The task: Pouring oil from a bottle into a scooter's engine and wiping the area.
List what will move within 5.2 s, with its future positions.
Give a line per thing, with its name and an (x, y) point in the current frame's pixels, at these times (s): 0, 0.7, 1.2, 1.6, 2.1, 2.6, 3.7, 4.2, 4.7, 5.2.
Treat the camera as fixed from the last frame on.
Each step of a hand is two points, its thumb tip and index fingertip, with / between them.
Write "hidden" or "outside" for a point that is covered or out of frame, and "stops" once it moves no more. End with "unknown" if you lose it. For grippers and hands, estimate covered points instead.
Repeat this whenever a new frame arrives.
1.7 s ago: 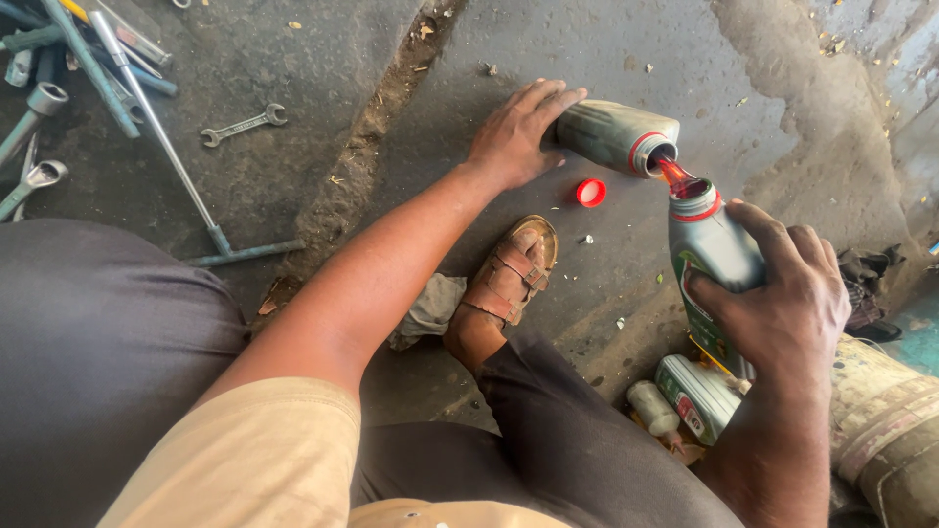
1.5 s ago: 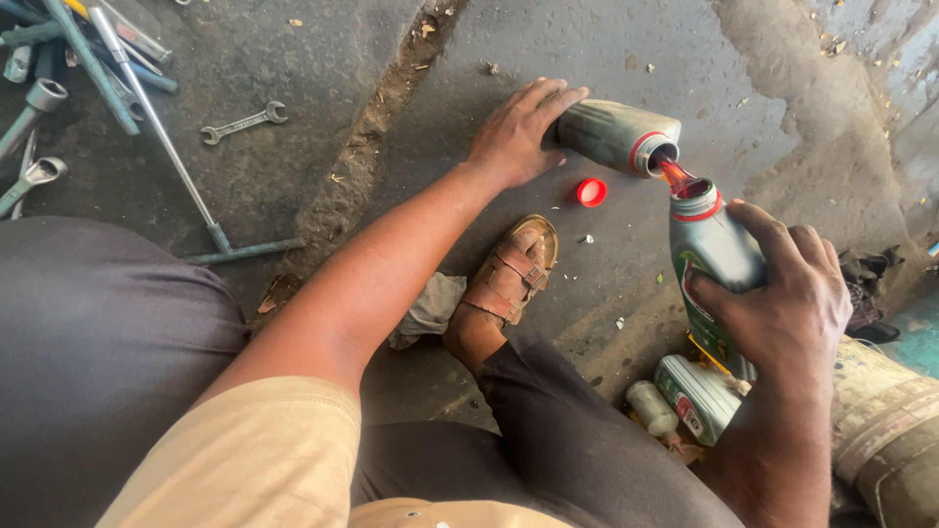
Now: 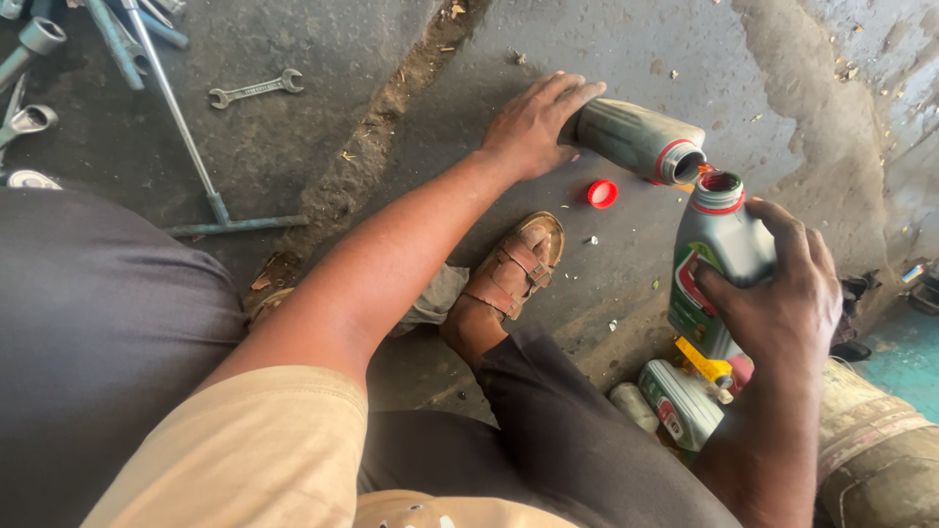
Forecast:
grey oil bottle with red and white label: (635, 141) (658, 145) stops
grey oil bottle with green label: (716, 267) (676, 278) (690, 381) (723, 392) (741, 399) (741, 399) (677, 380) (671, 377) (661, 364) (661, 364)
red bottle cap: (602, 194) (602, 194) (600, 196) (598, 197) (662, 365) (740, 423) (767, 483) (745, 465) (607, 284) (607, 284)
grey rag: (437, 296) (437, 296) (437, 296) (437, 296) (437, 296) (437, 296) (437, 296) (437, 296) (437, 296) (505, 261)
white round cap liner: hidden hidden hidden hidden hidden hidden (785, 487) (770, 471) hidden hidden
left hand: (571, 155)/(600, 84) (573, 191)/(581, 172) (604, 236)/(648, 207) (601, 219)/(640, 202) (683, 385)/(721, 371) (662, 381)/(707, 354) (714, 434)/(753, 417) (710, 431)/(763, 408) (524, 282)/(527, 267) (488, 246)/(486, 232)
right hand: (703, 275)/(753, 206) (662, 316)/(723, 293) (652, 404)/(699, 398) (689, 403)/(735, 416) (684, 388)/(687, 373) (749, 439)/(776, 431) (788, 500)/(813, 489) (767, 475)/(788, 474) (635, 318)/(666, 308) (521, 271)/(520, 241)

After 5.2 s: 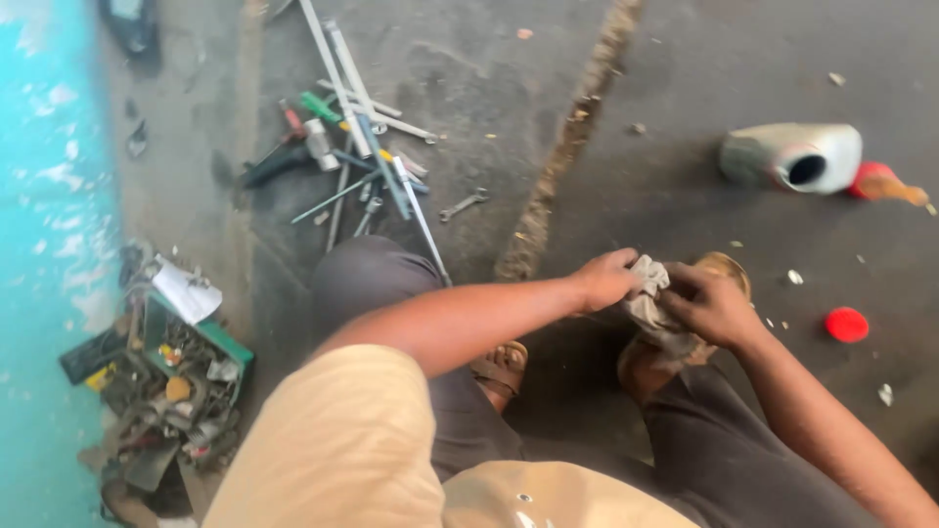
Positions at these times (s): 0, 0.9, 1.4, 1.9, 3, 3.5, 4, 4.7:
grey oil bottle with red and white label: (792, 157) (792, 157) (792, 157) (792, 157) (768, 143) stops
red bottle cap: (845, 324) (835, 355) outside stops
red cap with orange spout: (883, 185) (883, 185) (883, 185) (883, 185) (810, 165) (815, 160) (853, 157) (819, 161)
grey rag: (656, 301) (590, 348) (582, 337) (595, 357) (565, 364) stops
left hand: (635, 287)/(637, 276) (619, 343)/(604, 332) (593, 348)/(605, 328) (599, 347)/(615, 323) (769, 183)/(779, 115) (767, 187)/(771, 115) (733, 185)/(732, 116) (737, 187)/(741, 112)
right hand: (657, 304)/(657, 276) (829, 359)/(856, 338) outside (902, 231)/outside (774, 178)/(767, 146) (759, 179)/(773, 131) (749, 191)/(775, 112) (755, 185)/(799, 137)

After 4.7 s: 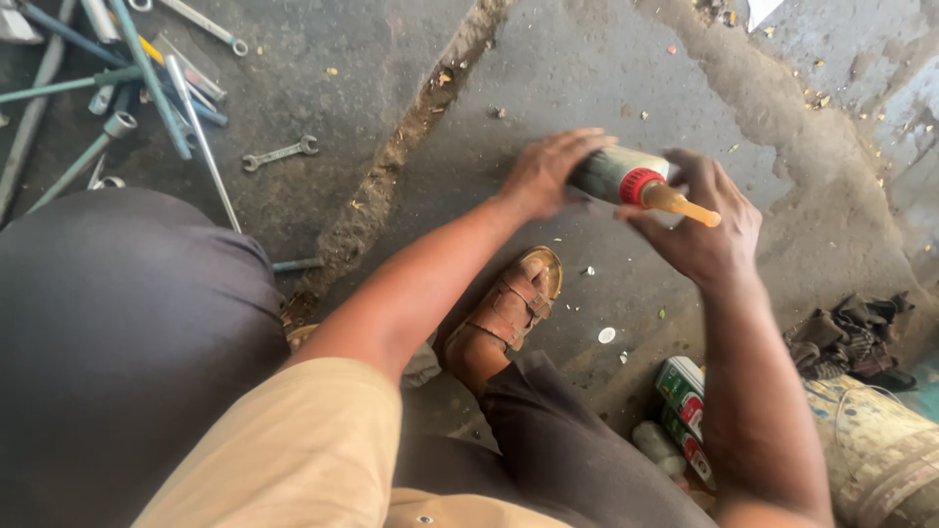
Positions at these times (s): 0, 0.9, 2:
left hand: (592, 204)/(610, 138) (640, 201)/(662, 158) (437, 318)/(453, 308)
right hand: (628, 211)/(668, 178) (620, 200)/(664, 180) (642, 227)/(677, 156)

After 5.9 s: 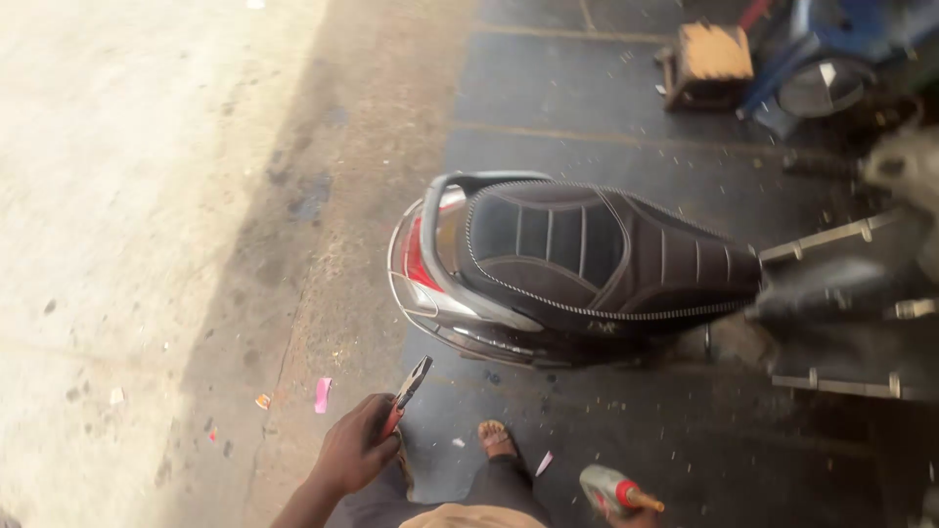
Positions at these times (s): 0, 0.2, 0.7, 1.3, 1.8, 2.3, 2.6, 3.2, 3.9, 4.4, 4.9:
grey oil bottle with red and white label: (606, 488) (564, 520) (551, 466) (567, 457) stops
red cap with orange spout: (637, 497) outside (554, 470) (560, 453) stops
grey rag: hidden hidden hidden (489, 421) (505, 417) (504, 402) (517, 401) (522, 395) (525, 396) (524, 399) (512, 408)
red-handled pliers: (405, 396) (419, 403) (455, 426) (512, 405) (529, 403) (539, 385) (538, 379) (538, 375) hidden hidden (531, 385)
small red and white tube: hidden hidden (558, 439) (541, 459) (532, 446) stops
left hand: (393, 436)/(395, 402) (386, 435)/(403, 409) (443, 430)/(442, 428) (510, 403)/(511, 407) (530, 393)/(521, 398) (524, 382)/(531, 374) (534, 377)/(543, 368) (540, 366)/(546, 375) (543, 368)/(548, 376) (540, 369)/(548, 379) (537, 391)/(544, 390)
right hand: (610, 516)/(637, 498) outside (542, 481)/(564, 478) (547, 461)/(549, 462) (518, 406)/(520, 398) (530, 395)/(535, 383) (532, 383)/(538, 381) (536, 377)/(539, 388) (536, 380)/(541, 386) (531, 375)/(535, 374) (532, 390)/(541, 388)

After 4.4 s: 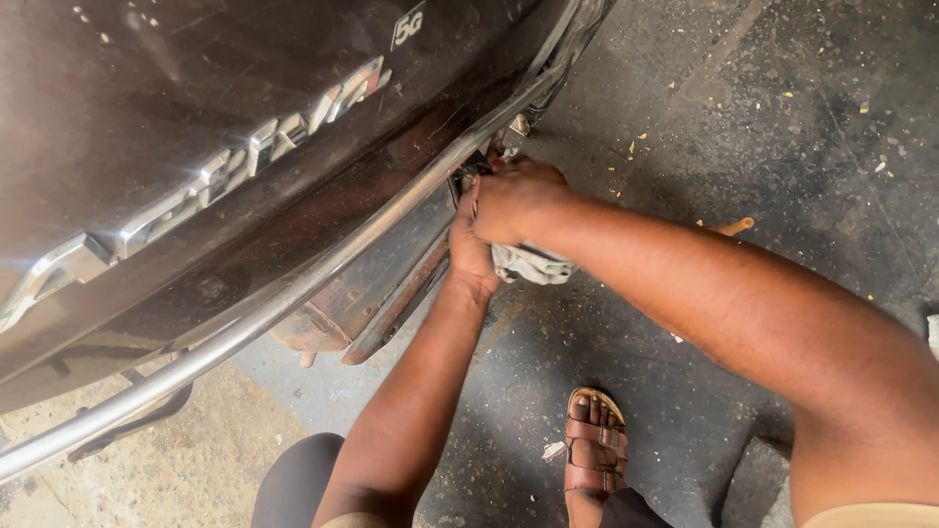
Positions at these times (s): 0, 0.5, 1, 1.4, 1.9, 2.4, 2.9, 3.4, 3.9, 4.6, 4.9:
grey rag: (528, 263) (533, 306) (583, 417) (577, 399) (596, 428) (603, 412) (600, 404) (578, 385) (592, 261) (643, 294) (644, 288)
red-handled pliers: hidden (503, 217) (575, 340) hidden hidden hidden hidden hidden (730, 348) stops
black oil dipstick: hidden hidden hidden hidden hidden hidden hidden hidden (624, 290) (645, 333) (642, 323)
left hand: (481, 182)/(516, 181) (528, 232)/(535, 218) (574, 352)/(583, 352) (548, 330)/(577, 350) (583, 415)/(598, 386) (581, 384)/(609, 370) (570, 384)/(597, 364) (546, 362)/(569, 342) (571, 256)/(559, 216) (637, 290)/(630, 279) (606, 257)/(632, 270)
right hand: (484, 214)/(490, 208) (519, 232)/(527, 211) (444, 157)/(459, 156) (463, 156)/(481, 151) (455, 154)/(472, 144) (463, 168)/(480, 161) (466, 177)/(459, 157) (491, 189)/(476, 166) (628, 308)/(635, 294) (638, 353)/(639, 346) (650, 350)/(650, 334)

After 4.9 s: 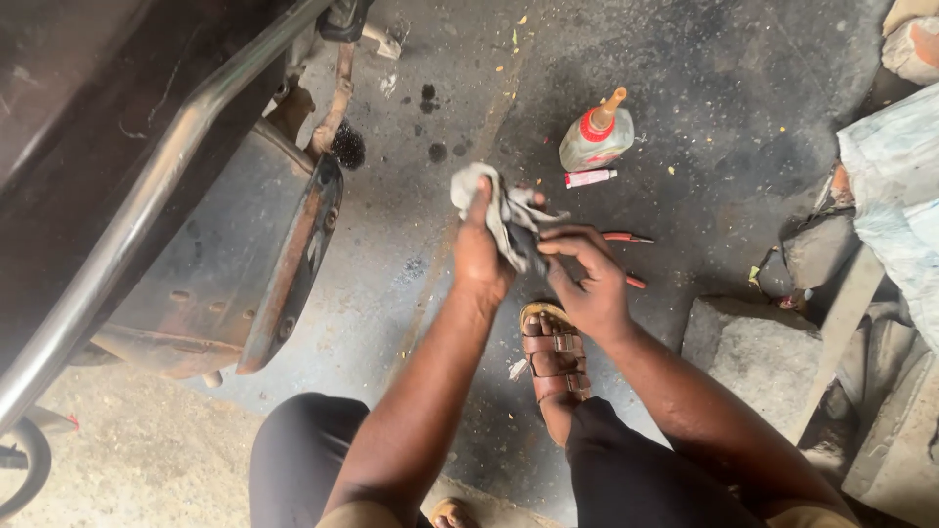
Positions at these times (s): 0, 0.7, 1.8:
grey oil bottle with red and white label: (596, 141) (596, 141) (476, 202)
red cap with orange spout: (603, 114) (603, 114) (373, 154)
grey rag: (502, 210) (444, 250) (495, 340)
black oil dipstick: (525, 242) (603, 224) (580, 187)
left hand: (482, 179)/(515, 184) (421, 228)/(439, 230) (411, 163)/(406, 158)
right hand: (550, 262)/(544, 247) (619, 233)/(624, 221) (486, 256)/(482, 174)

